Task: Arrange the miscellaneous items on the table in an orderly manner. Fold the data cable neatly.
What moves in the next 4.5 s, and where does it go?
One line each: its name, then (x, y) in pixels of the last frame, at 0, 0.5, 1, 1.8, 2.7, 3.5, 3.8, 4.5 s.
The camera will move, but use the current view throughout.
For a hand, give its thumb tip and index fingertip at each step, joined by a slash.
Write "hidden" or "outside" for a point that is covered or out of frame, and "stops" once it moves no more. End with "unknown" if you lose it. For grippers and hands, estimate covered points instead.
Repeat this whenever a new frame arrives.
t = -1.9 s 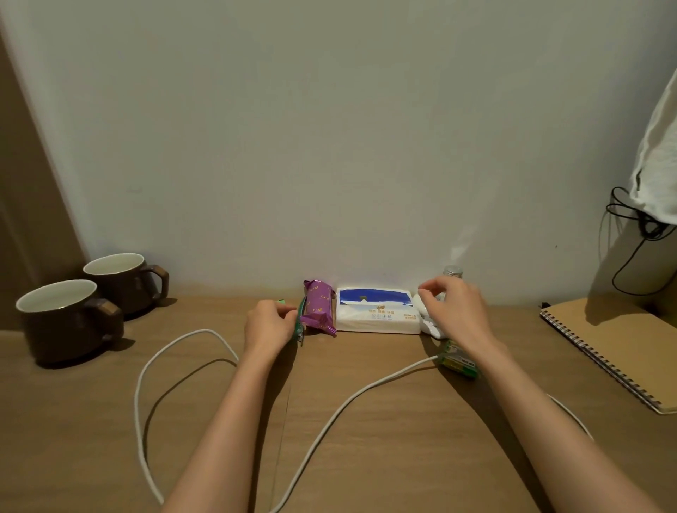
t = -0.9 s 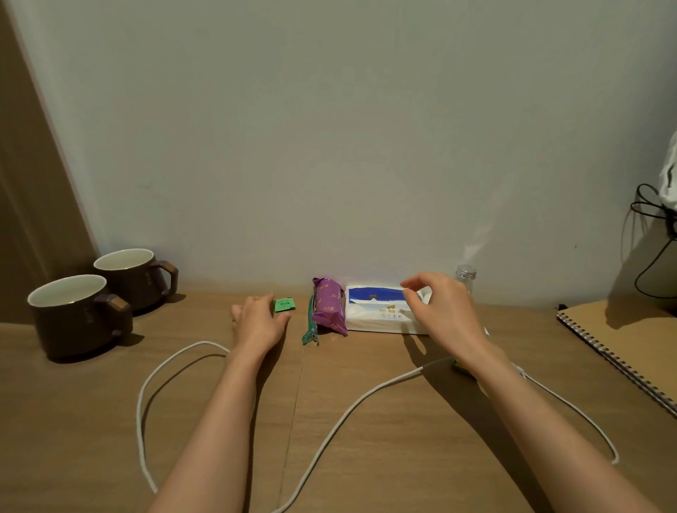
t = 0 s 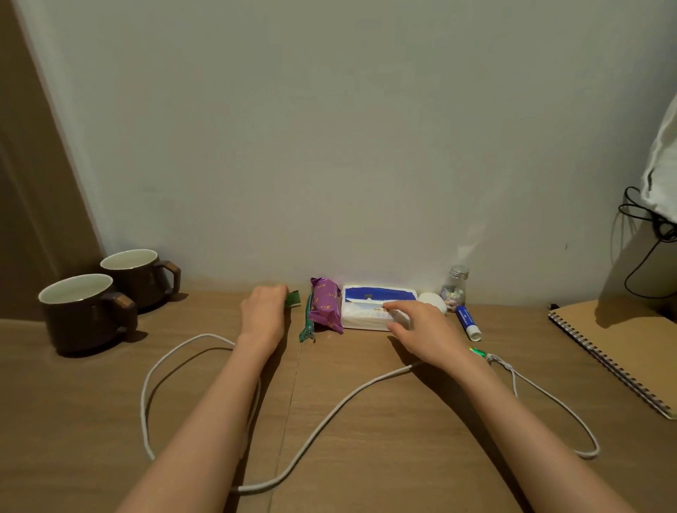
small green sachet: (292, 299) (241, 309) outside hidden hidden hidden hidden hidden
white data cable: (312, 438) (312, 438) (312, 438) (312, 438) (312, 438) (339, 396) (372, 381) (309, 401)
green battery pack: (476, 354) (476, 354) (476, 354) (476, 354) (476, 354) (476, 354) (476, 354) (461, 356)
left hand: (274, 298)/(281, 294) (225, 303)/(229, 295) outside outside outside (334, 412)/(342, 392) (376, 408)/(371, 356) (416, 391)/(422, 391)
right hand: (388, 319)/(383, 297) (333, 351)/(319, 324) outside outside (389, 485)/(371, 452) (505, 413)/(504, 412) (480, 444)/(486, 446) (445, 362)/(454, 333)

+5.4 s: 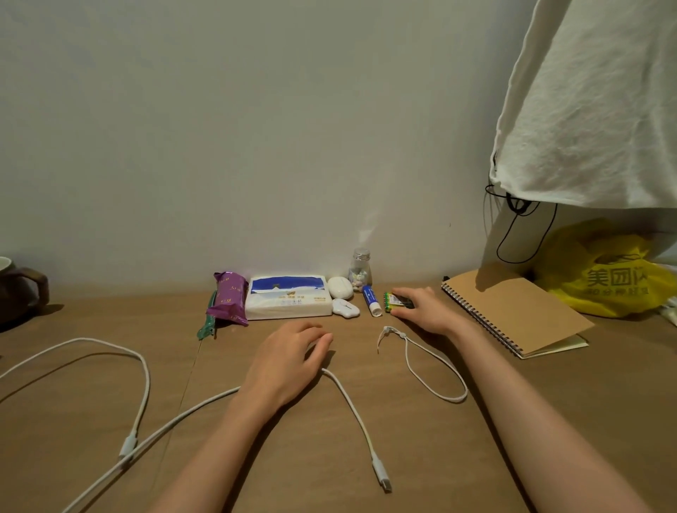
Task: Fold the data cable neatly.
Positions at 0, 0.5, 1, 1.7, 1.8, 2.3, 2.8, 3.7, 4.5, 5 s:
white data cable: (235, 390) (235, 390) (235, 390) (272, 330) (265, 320) (278, 326) (286, 326) (294, 314) (311, 352) (290, 346)
green battery pack: (399, 303) (381, 303) (375, 305) (374, 312) stops
left hand: (329, 331)/(330, 323) (328, 332)/(331, 323) (314, 333)/(321, 325) (256, 340)/(268, 341) (250, 328)/(261, 327) (267, 337)/(282, 335) (274, 341)/(288, 343) (282, 345)/(302, 352) (262, 354)/(268, 360) (262, 334)/(267, 321)
right hand: (391, 308)/(392, 287) (375, 312)/(369, 289) (362, 296)/(360, 293) (307, 342)/(315, 350) (295, 332)/(308, 341) (270, 317)/(274, 332) (284, 311)/(278, 325) (284, 313)/(274, 313) (329, 286)/(315, 292) (279, 337)/(261, 341)

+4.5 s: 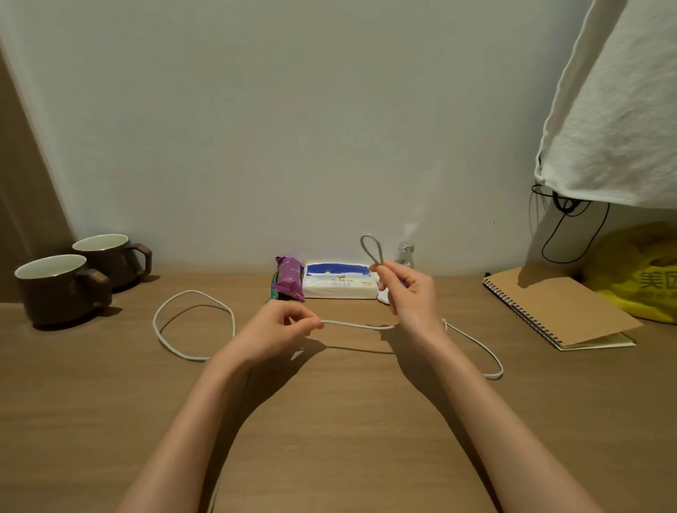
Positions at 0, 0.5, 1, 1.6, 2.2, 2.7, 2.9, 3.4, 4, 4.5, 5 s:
white data cable: (360, 326) (342, 319) (330, 306) (349, 270) (360, 293) (352, 302) (367, 288) (341, 318) (334, 314) (360, 291) (414, 272)
left hand: (321, 319)/(326, 325) (323, 302)/(327, 291) (319, 301)/(319, 266) (291, 270)/(300, 262) (340, 312)/(343, 325) (344, 322)/(346, 336) (333, 301)/(346, 307) (316, 270)/(341, 254) (314, 272)/(335, 255) (316, 268)/(337, 263) (350, 324)/(354, 331)
right hand: (380, 267)/(368, 271) (336, 306)/(321, 309) (341, 302)/(322, 315) (358, 278)/(355, 294) (357, 282)/(346, 285) (340, 300)/(335, 311) (358, 282)/(350, 289) (333, 312)/(321, 323) (324, 309)/(305, 313) (349, 278)/(337, 284) (408, 248)/(395, 251)

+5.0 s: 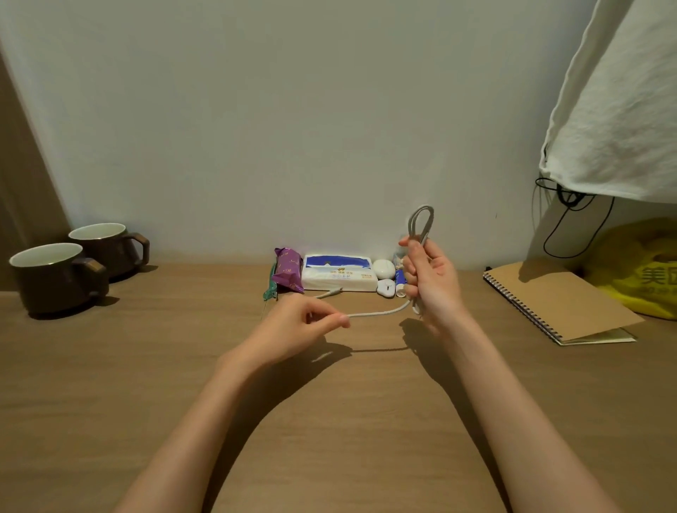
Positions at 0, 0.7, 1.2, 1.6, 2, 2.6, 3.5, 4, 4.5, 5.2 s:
white data cable: (415, 264) (351, 300) (345, 301) (337, 295) (323, 302) (349, 287) (365, 275) (362, 282) (352, 288) (341, 283)
left hand: (349, 316)/(353, 324) (340, 297)/(341, 283) (332, 288)/(331, 277) (328, 280)/(326, 271) (315, 274)/(317, 261) (294, 262)/(300, 263) (349, 297)/(359, 309) (362, 309)/(370, 325) (324, 269)/(332, 258) (315, 265)/(315, 254)
right hand: (409, 240)/(396, 243) (340, 285)/(329, 286) (335, 286)/(320, 287) (336, 282)/(316, 301) (323, 298)/(318, 328) (341, 289)/(335, 305) (363, 266)/(350, 279) (354, 275)/(340, 288) (340, 286)/(331, 306) (334, 293)/(339, 311)

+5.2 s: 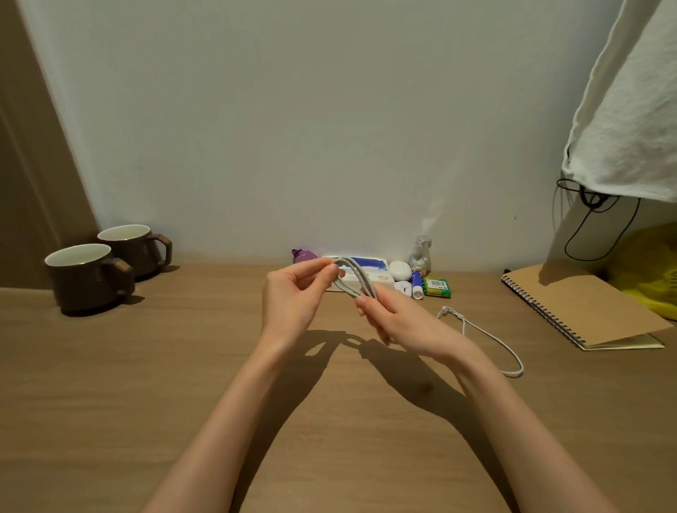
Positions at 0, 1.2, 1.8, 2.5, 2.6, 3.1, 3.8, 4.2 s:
white data cable: (361, 285) (369, 290) (363, 304) (356, 295) (349, 292) (365, 302) (354, 283) (349, 290)
left hand: (335, 266)/(335, 256) (358, 308)/(360, 284) (366, 308)/(376, 318) (360, 294)/(373, 307) (353, 289)/(368, 300) (372, 301)/(384, 313) (347, 289)/(344, 290) (343, 291)/(349, 293)
right hand: (354, 294)/(358, 313) (389, 287)/(391, 295) (376, 292)/(375, 284) (394, 252)/(378, 253) (392, 252)/(372, 249) (404, 257)/(402, 237) (394, 273)/(380, 257) (404, 308)/(370, 278)

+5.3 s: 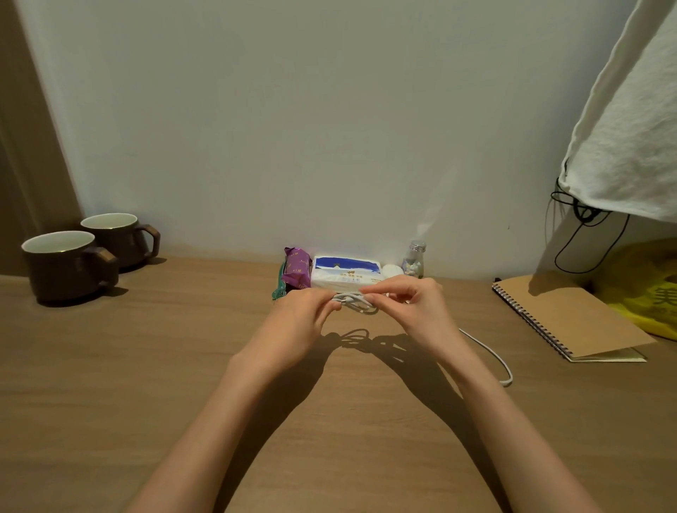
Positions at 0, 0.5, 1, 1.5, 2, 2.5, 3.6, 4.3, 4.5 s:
white data cable: (345, 299) (348, 300) (351, 303) (325, 293) (320, 288) (362, 315) (314, 290) (294, 280) (288, 273)
white cord lanyard loop: (488, 353) (488, 353) (488, 353) (465, 341) (439, 333) (407, 307) (365, 271) (353, 277) (347, 276)
left hand: (339, 298)/(338, 307) (346, 300)/(352, 316) (350, 302)/(360, 318) (331, 290)/(340, 309) (326, 284)/(333, 302) (367, 316)/(369, 339) (322, 283)/(327, 294) (298, 277)/(311, 290) (290, 273)/(304, 286)
right hand: (365, 296)/(359, 285) (372, 284)/(365, 276) (376, 274)/(370, 265) (454, 313)/(456, 307) (421, 293)/(421, 294) (413, 267)/(412, 265) (399, 259)/(389, 253) (402, 272)/(391, 274) (396, 280)/(394, 279)

